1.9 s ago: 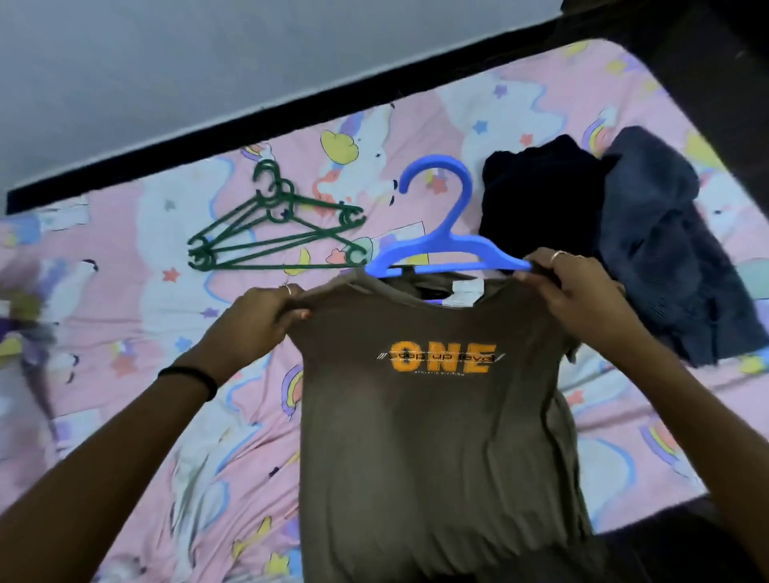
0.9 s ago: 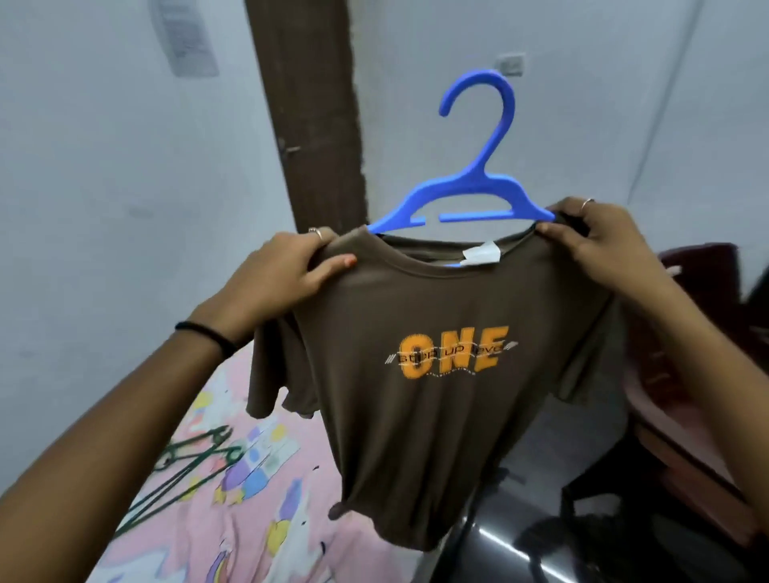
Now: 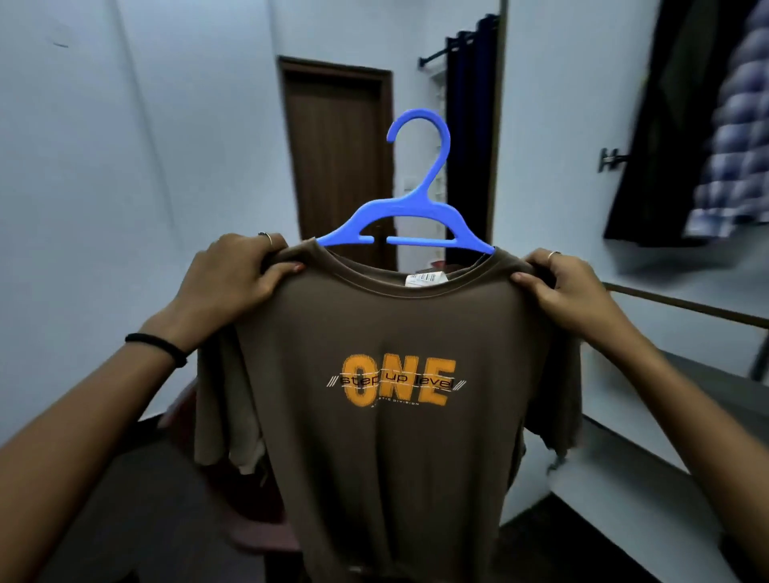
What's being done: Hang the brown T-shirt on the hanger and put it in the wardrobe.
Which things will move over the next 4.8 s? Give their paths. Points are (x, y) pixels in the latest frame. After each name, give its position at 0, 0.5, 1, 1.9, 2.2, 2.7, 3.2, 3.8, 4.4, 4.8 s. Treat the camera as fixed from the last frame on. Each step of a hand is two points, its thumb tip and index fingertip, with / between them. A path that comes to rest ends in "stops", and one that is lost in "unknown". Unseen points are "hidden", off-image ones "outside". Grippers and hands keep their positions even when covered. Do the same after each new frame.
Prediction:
brown T-shirt with orange print: (390, 427) (544, 374) (660, 312) outside outside outside outside outside outside outside
blue plastic hanger: (411, 207) (572, 164) (730, 117) outside outside outside outside outside outside outside
left hand: (298, 262)/(285, 268) (466, 226)/(464, 228) (606, 190)/(599, 197) outside outside outside outside outside outside outside
right hand: (514, 277)/(513, 279) (708, 221)/(707, 215) outside outside outside outside outside outside outside outside

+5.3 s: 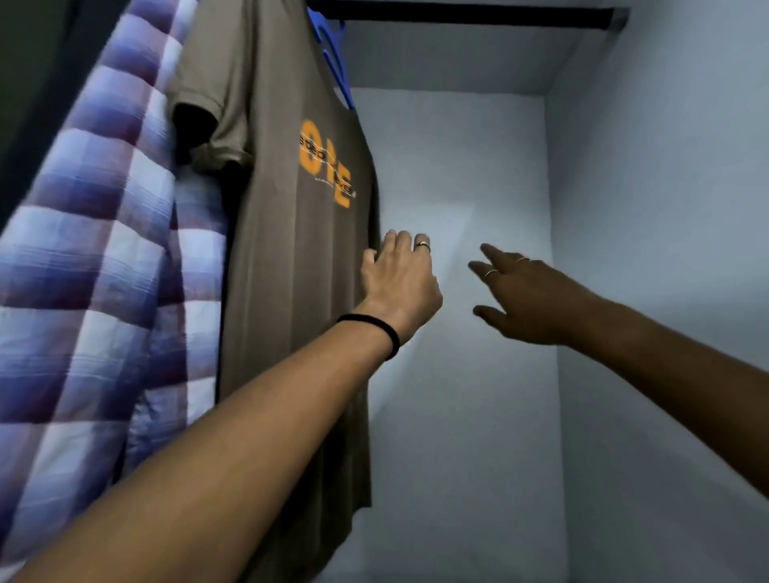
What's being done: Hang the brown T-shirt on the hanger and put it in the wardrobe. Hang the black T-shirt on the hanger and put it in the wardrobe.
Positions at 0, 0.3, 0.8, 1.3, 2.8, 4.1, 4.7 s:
left hand: (427, 270)/(417, 235) (471, 282)/(453, 237) outside unknown
right hand: (473, 307)/(472, 254) (549, 324)/(532, 262) unknown

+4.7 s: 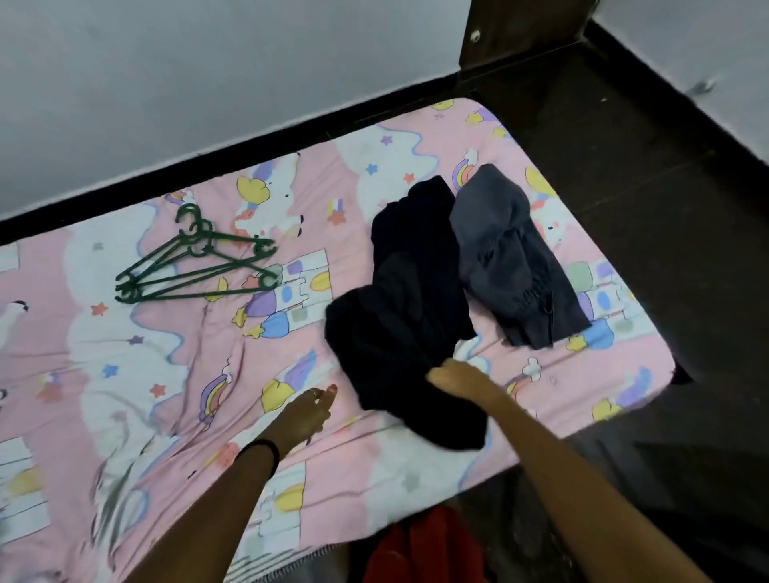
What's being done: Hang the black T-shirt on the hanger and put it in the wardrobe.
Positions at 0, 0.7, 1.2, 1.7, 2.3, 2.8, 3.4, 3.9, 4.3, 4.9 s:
black NASA T-shirt: (402, 361) (430, 401) (345, 311) (238, 325) (109, 280) outside (154, 453) (285, 443) (295, 435) (295, 435)
left hand: (335, 384)/(331, 405) (316, 448)/(304, 431) (363, 376)/(302, 304) outside outside unknown
right hand: (429, 374)/(434, 383) (460, 348)/(452, 365) (321, 117)/(352, 126) (496, 127)/(513, 100) (523, 94)/(545, 67) outside (221, 236)/(210, 231) (376, 293)/(373, 287) (337, 348)/(336, 340) (252, 295)/(251, 280)

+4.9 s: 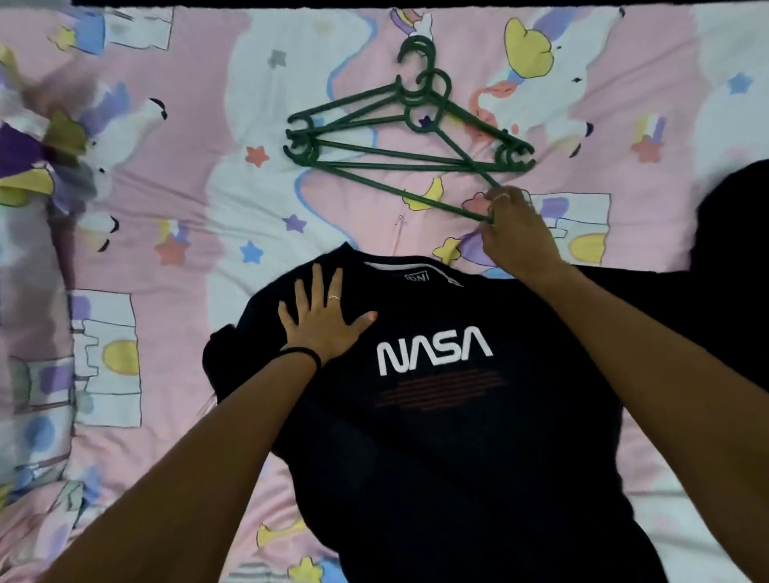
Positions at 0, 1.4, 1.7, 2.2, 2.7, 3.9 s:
green plastic hanger: (411, 154) (484, 210) (517, 212) (499, 252) (389, 256) (359, 239)
left hand: (374, 313)/(337, 266) (360, 261)/(350, 249) (350, 255)/(342, 273) (337, 267)/(333, 260) (337, 254)/(352, 263) (356, 241)/(349, 248)
right hand: (494, 225)/(493, 199) (560, 236)/(569, 232) (583, 235)/(591, 240) (573, 238)/(584, 247) (452, 227)/(468, 225) (467, 299)/(439, 276)

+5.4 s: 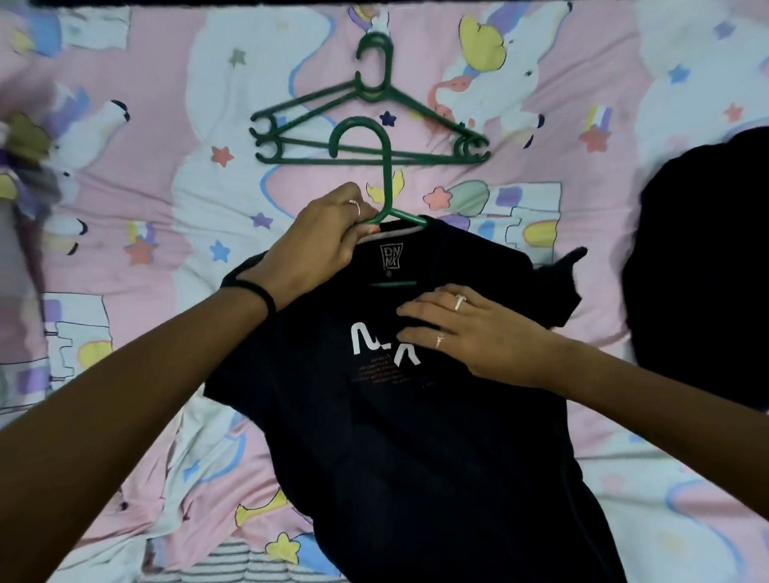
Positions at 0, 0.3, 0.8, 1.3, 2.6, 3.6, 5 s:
black NASA T-shirt: (421, 415) (467, 501) hidden hidden hidden hidden hidden
green plastic hanger: (384, 231) (441, 177) hidden hidden hidden hidden hidden
left hand: (370, 221)/(371, 223) (408, 168)/(410, 168) unknown
right hand: (459, 335)/(407, 326) (546, 196)/(555, 138) unknown

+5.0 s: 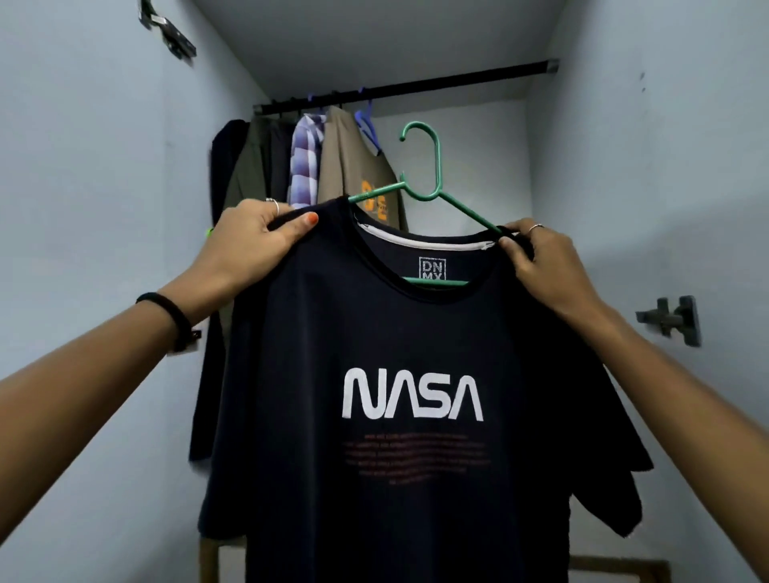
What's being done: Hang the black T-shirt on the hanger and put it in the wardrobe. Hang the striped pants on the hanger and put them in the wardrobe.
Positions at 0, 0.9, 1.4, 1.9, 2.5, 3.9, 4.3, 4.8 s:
black NASA T-shirt: (408, 451) (406, 278) (398, 247) (383, 231) (376, 246) (381, 279) hidden hidden
green plastic hanger: (423, 210) (417, 166) (397, 156) (394, 131) (390, 146) hidden hidden hidden
left hand: (314, 214)/(299, 245) (390, 147)/(383, 142) (375, 140)/(368, 132) (373, 109)/(360, 99) (371, 126)/(365, 97) (521, 246)/(504, 214) (658, 307)/(638, 250) unknown
right hand: (502, 239)/(499, 228) (448, 229)/(448, 223) (461, 220)/(457, 218) (450, 232)/(448, 232) (448, 253)/(446, 253) (547, 267)/(543, 220) (681, 331)/(668, 259) unknown

